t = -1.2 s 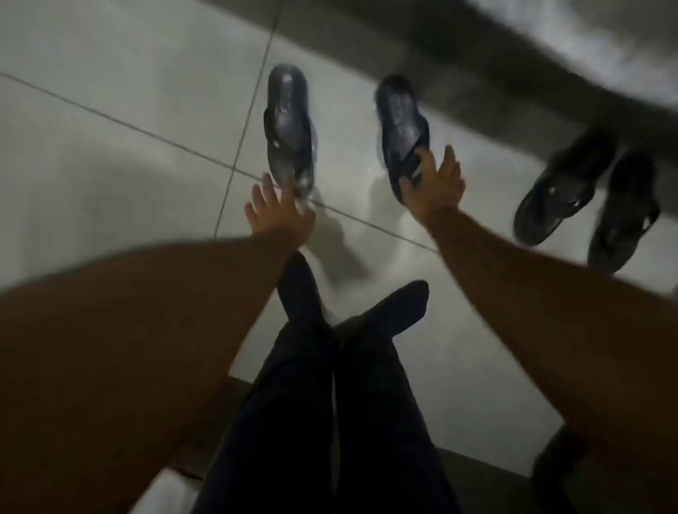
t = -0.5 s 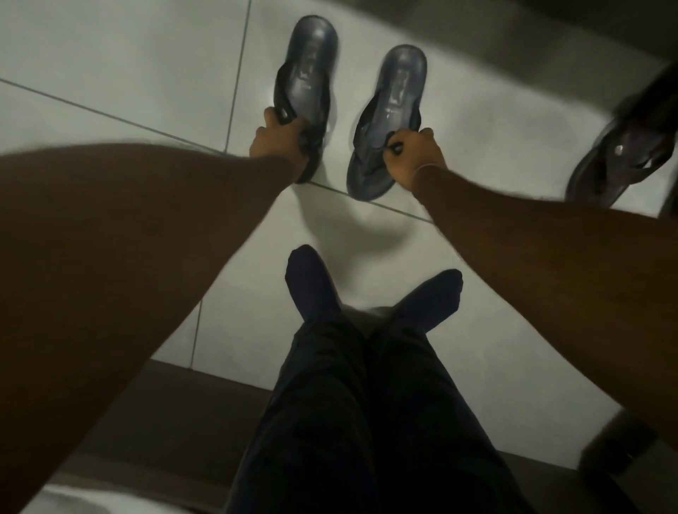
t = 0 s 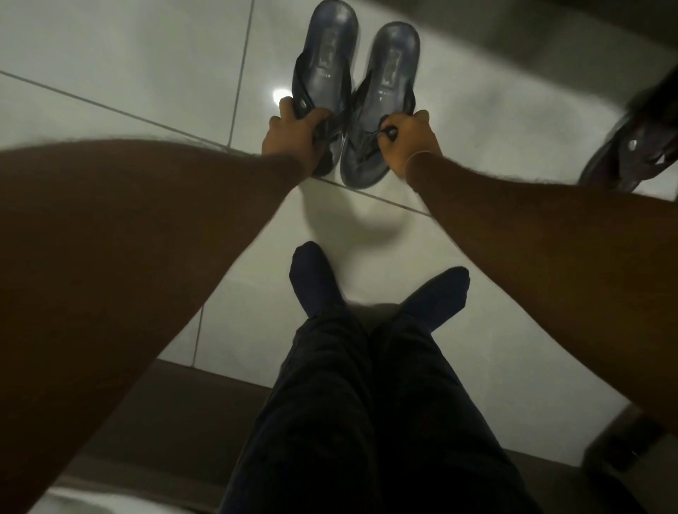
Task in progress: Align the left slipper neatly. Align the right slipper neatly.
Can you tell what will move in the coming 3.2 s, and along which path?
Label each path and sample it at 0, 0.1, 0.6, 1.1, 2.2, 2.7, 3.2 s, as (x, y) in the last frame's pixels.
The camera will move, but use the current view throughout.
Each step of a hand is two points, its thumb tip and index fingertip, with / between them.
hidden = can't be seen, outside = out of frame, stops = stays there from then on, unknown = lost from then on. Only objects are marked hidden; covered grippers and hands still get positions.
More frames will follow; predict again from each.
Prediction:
dark brown flip-flop: (639, 143) (639, 143) (639, 143) (639, 143) (639, 143) (622, 161) (600, 184)
dark brown flip-flop: outside outside outside outside outside outside (653, 205)
left hand: (323, 142)/(328, 114) (323, 143)/(328, 114) (355, 174)/(339, 115) (525, 249)/(541, 175) (656, 199)/(658, 149) (642, 204)/(624, 184) (619, 220)/(601, 213)
right hand: (380, 136)/(384, 131) (380, 137)/(383, 131) (429, 154)/(469, 101) (650, 242)/outside outside outside (669, 241)/(662, 236)

